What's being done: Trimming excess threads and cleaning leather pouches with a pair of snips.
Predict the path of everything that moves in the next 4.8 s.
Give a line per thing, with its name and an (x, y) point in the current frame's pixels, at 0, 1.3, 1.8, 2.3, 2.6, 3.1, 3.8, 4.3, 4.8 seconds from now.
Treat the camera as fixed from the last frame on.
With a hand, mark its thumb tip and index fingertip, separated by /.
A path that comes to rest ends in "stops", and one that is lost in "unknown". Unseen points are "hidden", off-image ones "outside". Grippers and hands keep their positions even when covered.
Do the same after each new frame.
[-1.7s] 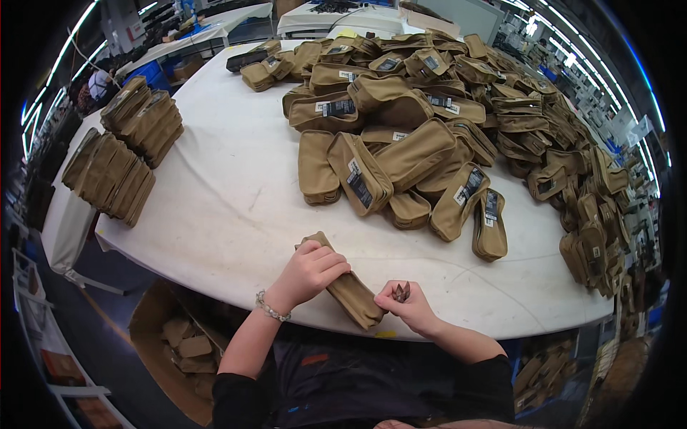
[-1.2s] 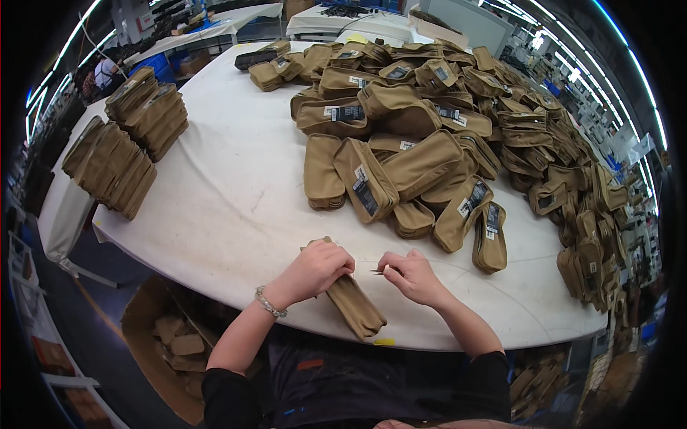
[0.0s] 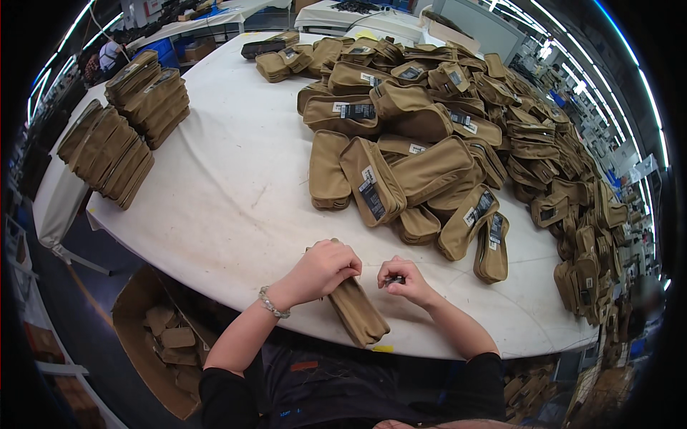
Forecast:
metal thread snips: (393, 280) (387, 320) (388, 307) (375, 303) (370, 303) (372, 302) (365, 302) (374, 300) (386, 310)
tan zippered pouch: (350, 300) (336, 300) (339, 300) (341, 300) (341, 299) (341, 300) (341, 299) (339, 299) (335, 291)
left hand: (354, 275)/(353, 272) (353, 315)/(345, 301) (350, 304)/(348, 302) (352, 303)/(350, 301) (352, 304)/(350, 301) (351, 303)/(350, 301) (351, 304)/(349, 302) (347, 309)/(345, 308) (355, 354)/(347, 350)
right hand: (378, 296)/(378, 289) (363, 323)/(361, 319) (375, 313)/(375, 298) (378, 310)/(381, 295) (374, 311)/(377, 296) (377, 308)/(381, 294) (370, 309)/(376, 296) (378, 306)/(384, 296) (357, 322)/(359, 311)

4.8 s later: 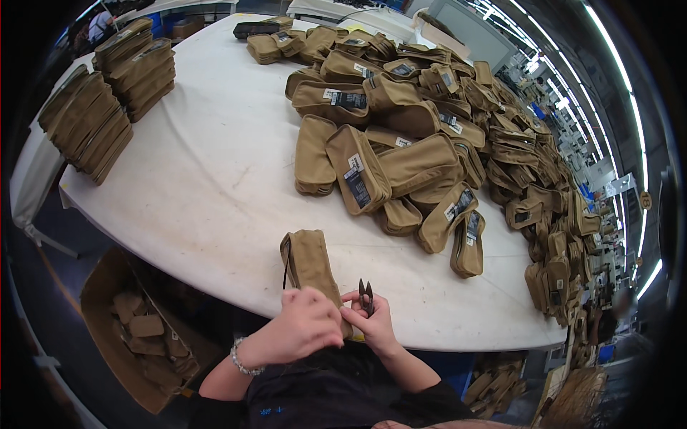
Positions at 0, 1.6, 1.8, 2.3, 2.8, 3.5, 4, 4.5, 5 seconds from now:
metal thread snips: (366, 299) (358, 310) (361, 291) (346, 293) (353, 293) (370, 279) (355, 296) (354, 303) (353, 306)
left hand: (339, 344)/(330, 339) (329, 295)/(323, 294) (330, 294)/(326, 294) (328, 294)/(323, 293) (330, 292)/(327, 292) (326, 291)/(322, 290) (320, 370)/(315, 368) (313, 306)/(309, 295) (322, 347)/(316, 344)
right hand: (337, 311)/(338, 300) (334, 314)/(336, 293) (359, 297)/(362, 275) (356, 302)/(354, 286) (354, 298)/(360, 291) (364, 284)/(364, 277) (333, 308)/(334, 299) (333, 313)/(334, 306) (331, 315)/(332, 308)

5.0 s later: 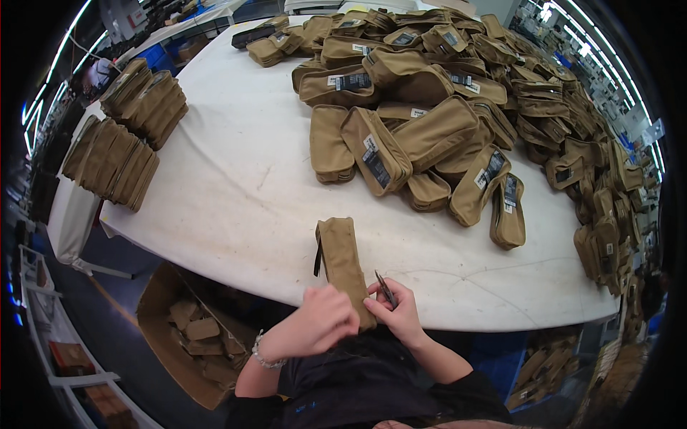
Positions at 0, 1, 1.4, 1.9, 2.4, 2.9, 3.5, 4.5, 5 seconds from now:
metal thread snips: (385, 291) (400, 281) (411, 294) (402, 280) (405, 237) (406, 246) (368, 285) (398, 249) (386, 238)
tan zippered pouch: (345, 272) (345, 276) (345, 276) (344, 271) (346, 270) (348, 268) (356, 267) (360, 269) (354, 268)
left hand: (351, 334)/(344, 331) (332, 377)/(316, 360) (348, 337)/(324, 328) (344, 304)/(336, 309) (328, 272)/(344, 283) (342, 295)/(330, 296) (343, 287)/(341, 289) (341, 289)/(338, 286) (343, 290)/(334, 265)
right hand: (362, 301)/(365, 294) (406, 273)/(390, 267) (389, 302)/(401, 296) (368, 291)/(389, 284) (372, 259)/(392, 250) (374, 260)/(392, 249) (371, 291)/(362, 272) (371, 269)/(367, 237) (359, 247)/(367, 252)

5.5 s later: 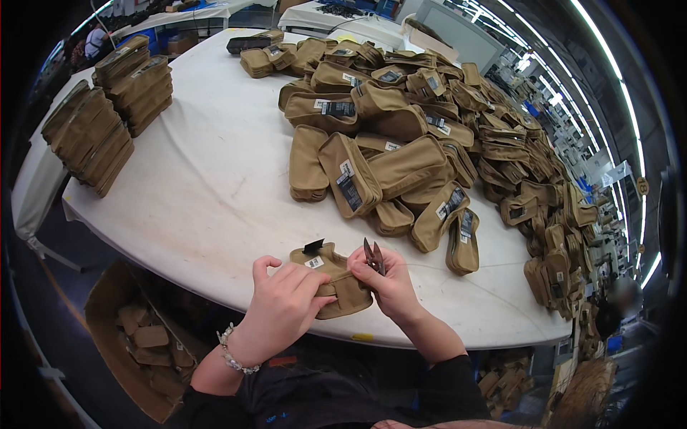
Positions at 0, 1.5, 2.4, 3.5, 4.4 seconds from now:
metal thread snips: (375, 258) (364, 307) (382, 300) (402, 221) hidden
tan zippered pouch: (332, 281) (336, 284) (334, 282) (348, 245) (349, 262)
left hand: (329, 299)/(324, 283) (332, 313)/(337, 301) (335, 308)/(332, 297) (306, 268)/(292, 224) (287, 282)/(299, 271)
right hand: (350, 266)/(352, 271) (359, 312)/(370, 301) (369, 304)/(383, 293) (396, 223)/(387, 226) (390, 244)/(389, 244)

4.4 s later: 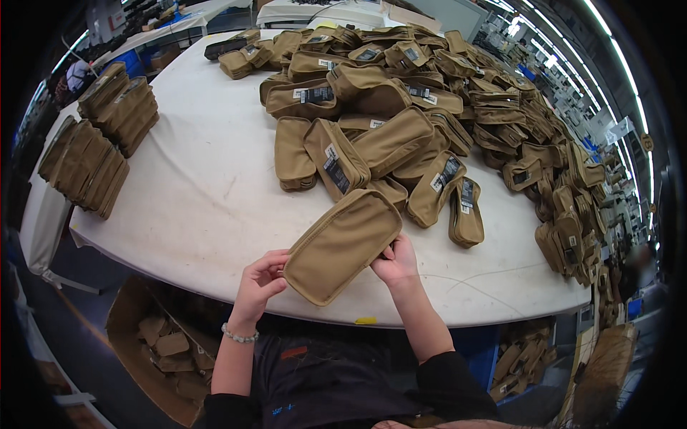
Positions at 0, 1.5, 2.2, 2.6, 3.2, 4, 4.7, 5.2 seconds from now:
metal thread snips: hidden (381, 247) (434, 225) (427, 196) (420, 228) (403, 287) (415, 249) (391, 259)
tan zippered pouch: (342, 247) (317, 283) hidden hidden hidden hidden hidden hidden
tan zippered pouch: (436, 189) (436, 189) (436, 189) (433, 187) (419, 242) (407, 263) (375, 284) (365, 288)
left hand: (281, 274)/(292, 262) (292, 318)/(289, 319) (155, 331)/(137, 333) (209, 299)/(195, 293) (211, 423)/outside outside/(168, 424) (312, 331)/(277, 278) (367, 257)/(357, 229)
right hand: (385, 224)/(383, 224) (374, 255)/(370, 258) (427, 222)/(433, 218) (422, 196)/(434, 194) (437, 247)/(448, 248) (410, 291)/(414, 278) (403, 252)/(419, 252) (371, 263)/(384, 266)

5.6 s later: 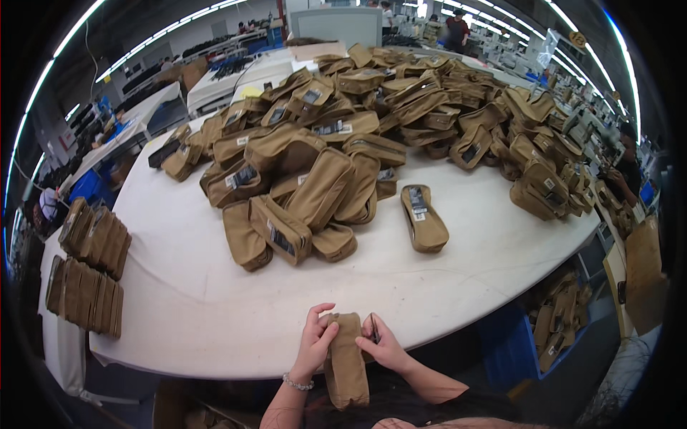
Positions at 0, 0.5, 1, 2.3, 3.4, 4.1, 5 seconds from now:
metal thread snips: (375, 329) (381, 325) (368, 341) (344, 338) (339, 369) (336, 366) (356, 356)
tan zippered pouch: (345, 360) (347, 362) (336, 349) (341, 363) (348, 363) stops
left hand: (337, 324)/(333, 305) (337, 332)/(330, 313) (321, 330)/(314, 319) (327, 369)/(321, 363) (333, 375)/(326, 376) (332, 373)/(325, 373) (317, 369)/(311, 366)
right hand: (354, 338)/(368, 333) (368, 332)/(374, 332) (350, 358)/(347, 337) (338, 344)/(335, 323) (349, 374)/(343, 361) (344, 371)/(341, 359) (350, 362)/(350, 346)

